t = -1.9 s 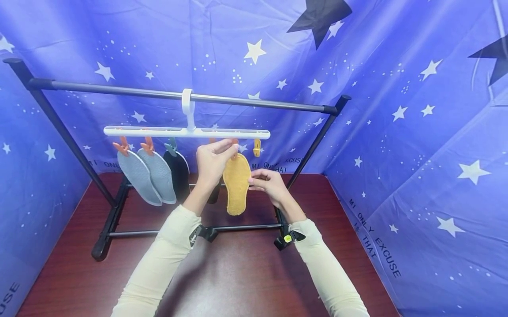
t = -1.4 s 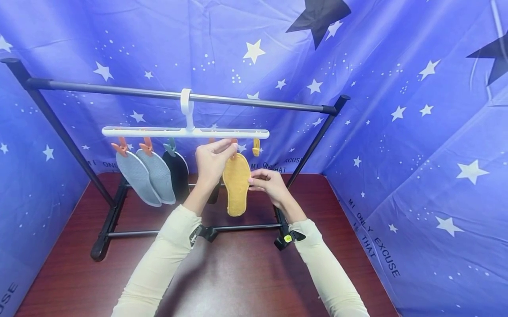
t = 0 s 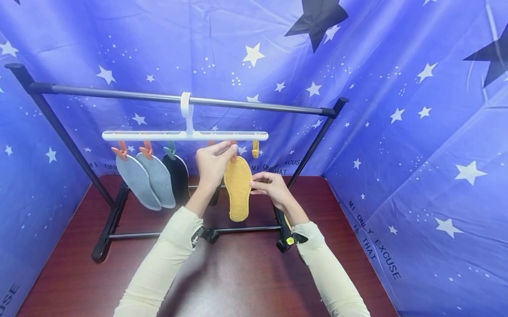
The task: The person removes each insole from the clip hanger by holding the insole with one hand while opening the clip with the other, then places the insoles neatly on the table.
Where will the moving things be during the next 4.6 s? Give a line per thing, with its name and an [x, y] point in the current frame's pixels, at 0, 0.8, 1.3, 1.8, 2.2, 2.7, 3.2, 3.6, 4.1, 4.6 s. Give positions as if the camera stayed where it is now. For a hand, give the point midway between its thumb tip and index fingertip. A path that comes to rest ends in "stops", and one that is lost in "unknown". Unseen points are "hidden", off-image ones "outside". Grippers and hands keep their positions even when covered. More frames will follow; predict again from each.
yellow insole: [238, 188] [246, 188] [256, 189] [272, 187] [283, 187] [297, 190] [304, 202] [307, 208] [305, 219] [304, 227]
right hand: [256, 183] [264, 183] [275, 184] [292, 182] [303, 182] [315, 184] [319, 194] [321, 200] [318, 210] [316, 217]

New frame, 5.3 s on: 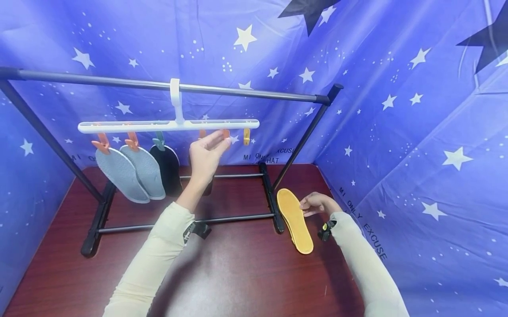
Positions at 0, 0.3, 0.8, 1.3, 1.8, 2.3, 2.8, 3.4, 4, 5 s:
left hand: [233, 135] [232, 135] [232, 135] [232, 136] [232, 135] [234, 136] [234, 135] [208, 134] [202, 137] [211, 138]
right hand: [306, 209] [305, 210] [305, 211] [305, 213] [305, 212] [306, 210] [303, 191] [278, 168] [246, 165] [228, 169]

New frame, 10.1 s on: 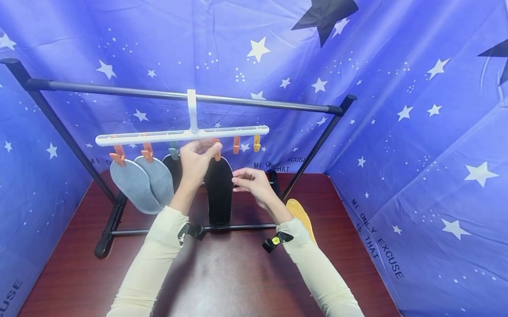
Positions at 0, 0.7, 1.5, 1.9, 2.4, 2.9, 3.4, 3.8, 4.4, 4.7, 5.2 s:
black insole: [219, 191] [220, 191] [221, 192] [223, 192] [223, 192] [226, 194] [233, 195] [240, 195] [251, 196] [258, 195] [265, 195]
right hand: [239, 178] [239, 179] [240, 179] [241, 179] [242, 179] [244, 180] [252, 182] [259, 182] [272, 183] [279, 182] [283, 181]

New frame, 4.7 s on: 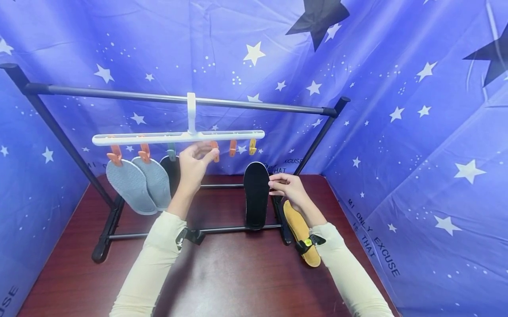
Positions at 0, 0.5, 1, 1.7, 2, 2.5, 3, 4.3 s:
black insole: [256, 195] [262, 195] [265, 195] [271, 195] [273, 196] [279, 197] [285, 200] [296, 205]
right hand: [276, 182] [280, 182] [283, 182] [290, 183] [291, 183] [297, 184] [302, 187] [312, 191]

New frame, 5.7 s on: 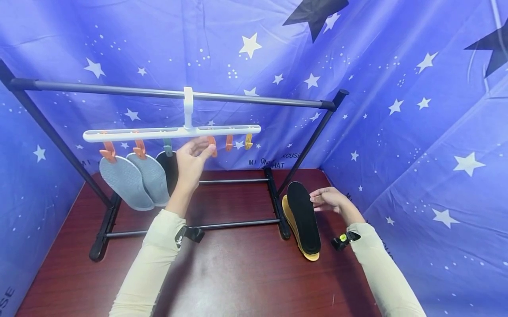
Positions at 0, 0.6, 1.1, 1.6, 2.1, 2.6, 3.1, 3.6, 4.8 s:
black insole: [303, 217] [303, 222] [301, 222] [300, 224] stops
right hand: [317, 200] [315, 204] [313, 205] [311, 207] [312, 209] stops

